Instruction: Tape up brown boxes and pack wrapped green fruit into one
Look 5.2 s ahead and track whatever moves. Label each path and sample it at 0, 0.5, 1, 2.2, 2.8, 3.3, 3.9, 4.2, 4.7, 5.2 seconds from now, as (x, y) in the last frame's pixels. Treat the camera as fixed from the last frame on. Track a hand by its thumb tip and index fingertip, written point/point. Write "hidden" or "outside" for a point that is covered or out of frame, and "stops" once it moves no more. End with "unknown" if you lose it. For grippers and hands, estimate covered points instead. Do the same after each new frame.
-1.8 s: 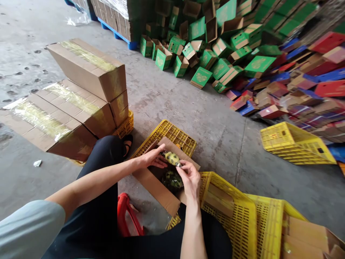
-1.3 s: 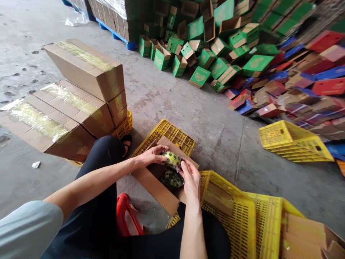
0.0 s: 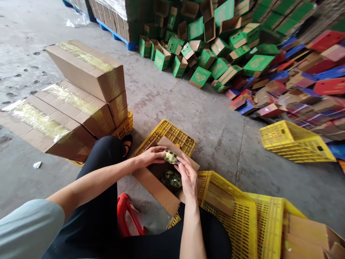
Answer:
yellow-green fruit in spotted wrapper: (170, 157) (170, 158) (170, 163) (157, 155) (155, 153) (155, 153) hidden hidden hidden hidden
green fruit in spotted wrapper: hidden hidden hidden (175, 178) (179, 168) (172, 162) stops
left hand: (166, 153)/(168, 148) (166, 164)/(171, 146) (170, 168)/(174, 157) (153, 168)/(157, 164) (165, 172)/(169, 162) (172, 170)/(174, 161) (170, 162)/(170, 156) (168, 159)/(164, 157) stops
right hand: (179, 163)/(177, 158) (178, 163)/(180, 158) (178, 164)/(178, 164) (178, 183)/(173, 170) (180, 168)/(182, 162) (178, 164)/(176, 160) (184, 162)/(183, 163) (185, 163)/(185, 164) stops

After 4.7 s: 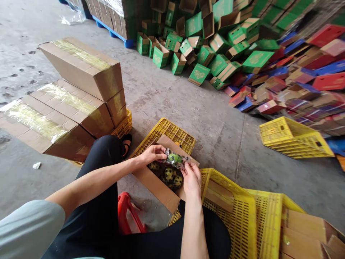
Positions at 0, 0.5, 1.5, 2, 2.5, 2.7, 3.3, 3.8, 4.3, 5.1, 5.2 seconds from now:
green fruit in spotted wrapper: (175, 159) (173, 158) (172, 163) (171, 159) (173, 161) (171, 161) (171, 160) (169, 164) (162, 155) hidden hidden
yellow-green fruit in spotted wrapper: hidden hidden hidden hidden hidden hidden hidden hidden (168, 172) (177, 165) (175, 164)
left hand: (169, 156)/(165, 153) (167, 157)/(164, 155) (168, 165)/(171, 150) (168, 160)/(168, 154) (169, 164)/(171, 151) (167, 151)/(169, 149) (167, 161)/(170, 147) (169, 167)/(173, 156) (159, 159)/(163, 154) (168, 161)/(169, 156) (170, 159)/(172, 153)
right hand: (186, 161)/(186, 162) (185, 163)/(185, 163) (182, 164)/(182, 163) (182, 162)/(181, 158) (184, 162)/(184, 162) (183, 163)/(182, 162) (181, 161)/(180, 156) (179, 161)/(177, 157) (166, 174)/(168, 164) (176, 167)/(178, 156) (176, 167)/(179, 154)

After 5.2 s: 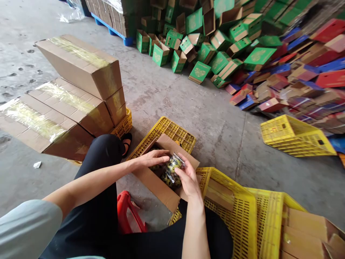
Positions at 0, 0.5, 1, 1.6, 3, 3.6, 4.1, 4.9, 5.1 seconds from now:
left hand: (170, 159)/(172, 152) (164, 146)/(174, 161) (164, 148)/(178, 162) (169, 160)/(173, 159) (168, 154)/(172, 156) (170, 160)/(171, 150) (167, 154)/(164, 154) (167, 152)/(166, 151) (167, 153)/(165, 155)
right hand: (176, 166)/(179, 153) (178, 163)/(181, 150) (179, 165)/(182, 151) (181, 160)/(177, 158) (182, 161)/(181, 158) (182, 160)/(184, 153) stops

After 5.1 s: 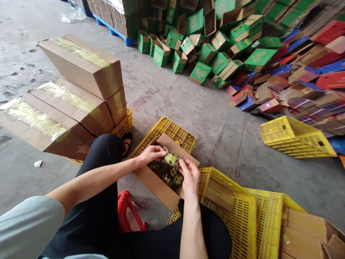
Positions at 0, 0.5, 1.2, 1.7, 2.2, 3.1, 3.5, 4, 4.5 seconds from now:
left hand: (168, 153)/(165, 155) (166, 149)/(166, 152) (168, 161)/(170, 152) (167, 153)/(165, 154) (166, 150)/(161, 152) (167, 154)/(169, 145) (168, 157)/(169, 149) (166, 150)/(166, 153) (168, 163)/(173, 147)

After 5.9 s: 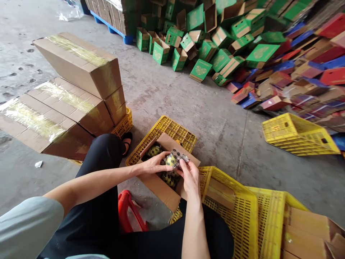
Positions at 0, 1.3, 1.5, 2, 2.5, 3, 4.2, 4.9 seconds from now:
yellow-green fruit in spotted wrapper: (173, 160) (172, 160) (171, 160) (173, 160) (174, 159) (169, 160) (169, 162) (163, 152)
left hand: (173, 168)/(173, 154) (168, 154)/(163, 155) (168, 152)/(165, 155) (168, 156)/(168, 156) (167, 147)/(171, 151) (168, 159)/(170, 148) (170, 166)/(174, 155) (163, 159)/(165, 155)
right hand: (181, 159)/(179, 158) (182, 159)/(181, 159) (182, 159)/(181, 161) (182, 159)/(182, 155) (183, 160)/(181, 157) (181, 159)/(181, 154) (178, 161)/(179, 158) (178, 173)/(173, 167)

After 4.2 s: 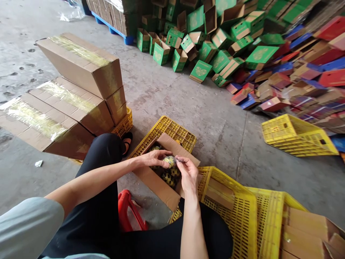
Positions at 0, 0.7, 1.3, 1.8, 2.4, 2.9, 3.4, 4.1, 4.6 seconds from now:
yellow-green fruit in spotted wrapper: (170, 161) (164, 152) hidden hidden hidden hidden hidden hidden hidden
yellow-green fruit in spotted wrapper: hidden (171, 174) (169, 175) (171, 168) (175, 158) (170, 158) (173, 156) stops
left hand: (170, 166)/(174, 155) (164, 159)/(165, 155) (162, 164)/(163, 159) (165, 165)/(165, 165) (172, 165)/(176, 151) (168, 167)/(174, 148) (171, 160)/(173, 150) (171, 151)/(172, 146) (170, 161)/(173, 143)
right hand: (178, 160)/(179, 158) (178, 173)/(173, 167) (177, 173)/(173, 168) unknown

